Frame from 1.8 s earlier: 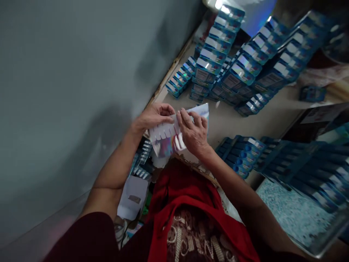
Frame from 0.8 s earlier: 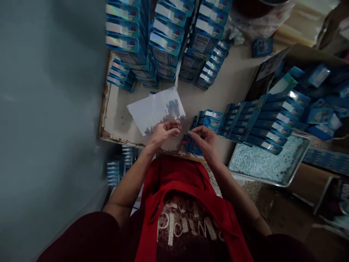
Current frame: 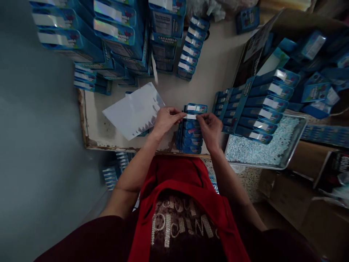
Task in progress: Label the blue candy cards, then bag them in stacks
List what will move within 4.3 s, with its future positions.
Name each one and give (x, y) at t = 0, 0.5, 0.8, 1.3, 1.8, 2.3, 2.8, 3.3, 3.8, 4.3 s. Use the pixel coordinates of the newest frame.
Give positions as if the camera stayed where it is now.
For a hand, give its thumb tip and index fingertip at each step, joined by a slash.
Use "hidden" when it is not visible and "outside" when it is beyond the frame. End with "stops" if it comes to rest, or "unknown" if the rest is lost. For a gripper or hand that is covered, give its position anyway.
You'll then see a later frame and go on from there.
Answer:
holographic sticker sheet: (135, 111) (135, 111) (135, 111) (135, 111) (135, 111) (130, 109) (121, 130) (122, 130) (125, 123) (122, 110)
small holographic sticker: hidden (200, 132) (195, 135) (191, 128) (191, 126) stops
small holographic sticker: hidden hidden hidden hidden hidden hidden hidden hidden (133, 110) (155, 129)
left hand: (190, 113)/(182, 117) (182, 116)/(178, 115) (194, 134)/(190, 129) (188, 126)/(180, 129) (189, 124)/(183, 127) (124, 98)/(118, 95) (122, 105)/(123, 107) (123, 109)/(124, 111) (123, 106)/(123, 107) (141, 117)/(150, 120)
right hand: (198, 115)/(198, 119) (203, 114)/(209, 117) (201, 115)/(207, 121) (199, 125)/(209, 123) (196, 123)/(209, 122) (197, 119)/(202, 113) (131, 108)/(123, 98) (134, 114)/(123, 102) (138, 121)/(134, 117) (156, 128)/(163, 129)

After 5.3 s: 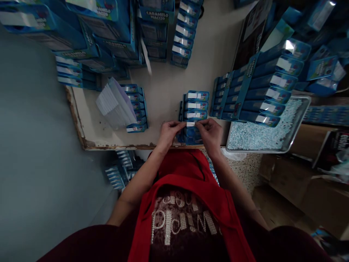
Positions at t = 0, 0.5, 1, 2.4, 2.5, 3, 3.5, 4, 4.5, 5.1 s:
holographic sticker sheet: (116, 104) (116, 104) (116, 104) (116, 104) (116, 104) (113, 124) (118, 130) (124, 108) stops
small holographic sticker: (182, 136) (195, 138) (194, 142) (191, 133) stops
small holographic sticker: hidden hidden hidden hidden hidden hidden (128, 109) (180, 154) (190, 146) (191, 142)
left hand: (187, 123)/(182, 126) (190, 145)/(188, 132) (191, 144)/(183, 131) (162, 122)/(158, 123) (116, 106)/(112, 106) (108, 99)/(109, 102) (117, 100)/(116, 106) (174, 153)/(176, 140) (184, 144)/(184, 144) (186, 138)/(180, 137)
right hand: (197, 121)/(200, 124) (200, 123)/(209, 127) (199, 141)/(208, 133) (202, 131)/(209, 126) (202, 129)/(208, 124) (123, 102)/(116, 94) (129, 115)/(129, 115) (185, 154)/(188, 155) (196, 146)/(198, 148) (197, 138)/(206, 134)

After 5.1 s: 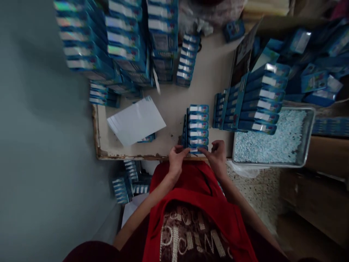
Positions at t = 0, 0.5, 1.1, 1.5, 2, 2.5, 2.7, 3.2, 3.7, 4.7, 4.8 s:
holographic sticker sheet: (136, 121) (136, 121) (136, 121) (138, 120) (142, 123) (125, 122) (132, 120) (132, 120) (132, 120) (138, 125) (140, 123)
tray of six blue candy packs: (198, 130) (201, 123) (191, 42) stops
small holographic sticker: (195, 117) (198, 108) hidden hidden hidden hidden hidden hidden hidden hidden hidden
small holographic sticker: (195, 125) (197, 117) hidden hidden hidden hidden hidden hidden hidden hidden hidden
small holographic sticker: (194, 134) (197, 126) hidden hidden hidden hidden hidden hidden hidden hidden hidden
small holographic sticker: (194, 142) (198, 133) hidden hidden hidden hidden hidden hidden hidden hidden hidden
small holographic sticker: (194, 150) (196, 143) hidden hidden hidden hidden hidden hidden hidden hidden hidden
small holographic sticker: hidden hidden hidden hidden hidden (161, 111) (175, 115) (188, 115) (191, 117) (181, 117) (181, 117)
right hand: (199, 146)/(208, 143) (206, 127)/(205, 119) (197, 71)/(198, 67) (150, 100)/(144, 93) (149, 101)/(144, 101) (168, 112)/(170, 114) (183, 115)/(186, 118) (196, 115)/(196, 118) (195, 116)/(202, 115) (146, 114)/(150, 114) (149, 114)/(151, 113)

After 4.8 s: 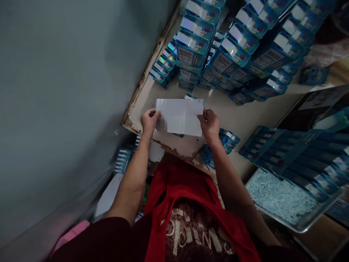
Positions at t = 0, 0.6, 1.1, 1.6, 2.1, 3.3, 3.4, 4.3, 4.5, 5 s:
holographic sticker sheet: (179, 116) (194, 123) (204, 127) (200, 138) (209, 145) (184, 132) (182, 132) (186, 119) stops
small holographic sticker: hidden hidden hidden hidden hidden (159, 112) (155, 111) (164, 116) (177, 119) (188, 120)
left hand: (160, 112)/(155, 111) (175, 128)/(166, 111) (186, 130)/(181, 121) (203, 127)/(199, 127) (198, 121)/(192, 121) (162, 114)/(153, 109) (159, 112)/(151, 108) (162, 115)/(154, 110) (176, 120)/(167, 114) (188, 136)/(181, 112)
right hand: (199, 116)/(201, 115) (220, 117)/(219, 115) (226, 136)/(227, 125) (219, 133)/(210, 131) (236, 130)/(238, 136) (171, 108)/(168, 106) (170, 107)/(166, 105) (180, 118)/(180, 120) (180, 122)/(176, 123) (187, 125)/(186, 119)

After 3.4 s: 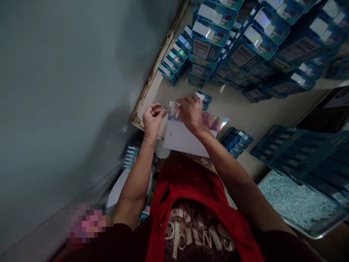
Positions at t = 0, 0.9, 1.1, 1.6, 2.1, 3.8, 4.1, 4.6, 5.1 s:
holographic sticker sheet: (192, 131) (196, 117) (196, 117) (196, 117) (196, 117) (196, 117) (196, 117) (196, 117) (192, 121)
small holographic sticker: (165, 109) (175, 115) (188, 119) (199, 120) (226, 138) (235, 140) (234, 140) (237, 140) (237, 140)
left hand: (169, 110)/(161, 106) (174, 114)/(165, 108) (188, 119)/(179, 112) (200, 136)/(194, 110) (218, 140)/(214, 131) (235, 136)/(232, 137) (233, 136)/(227, 133) (208, 127)/(205, 124) (184, 87)/(180, 92)
right hand: (180, 105)/(176, 102) (193, 117)/(193, 119) (193, 121)/(188, 122) (200, 124)/(198, 118) (234, 137)/(229, 137) (242, 142)/(239, 144) (242, 142)/(247, 144) (252, 123)/(252, 124) (215, 112)/(217, 113)

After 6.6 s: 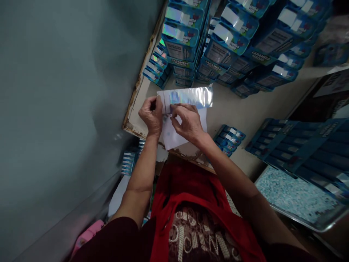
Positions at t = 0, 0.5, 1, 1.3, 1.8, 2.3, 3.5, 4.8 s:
small holographic sticker: hidden hidden hidden (172, 108) (172, 109) (175, 112) (219, 144) (224, 144)
left hand: (158, 95)/(161, 100) (161, 95)/(162, 100) (162, 93)/(161, 99) (162, 92)/(161, 100) (163, 93)/(161, 102) (163, 95)/(163, 103) (218, 138)/(208, 139) (217, 140)/(217, 141)
right hand: (174, 118)/(172, 118) (175, 116)/(170, 115) (176, 114)/(176, 113) (179, 117)/(174, 115) (176, 115)/(173, 113) (178, 119)/(175, 117) (225, 149)/(227, 150) (231, 143)/(239, 148)

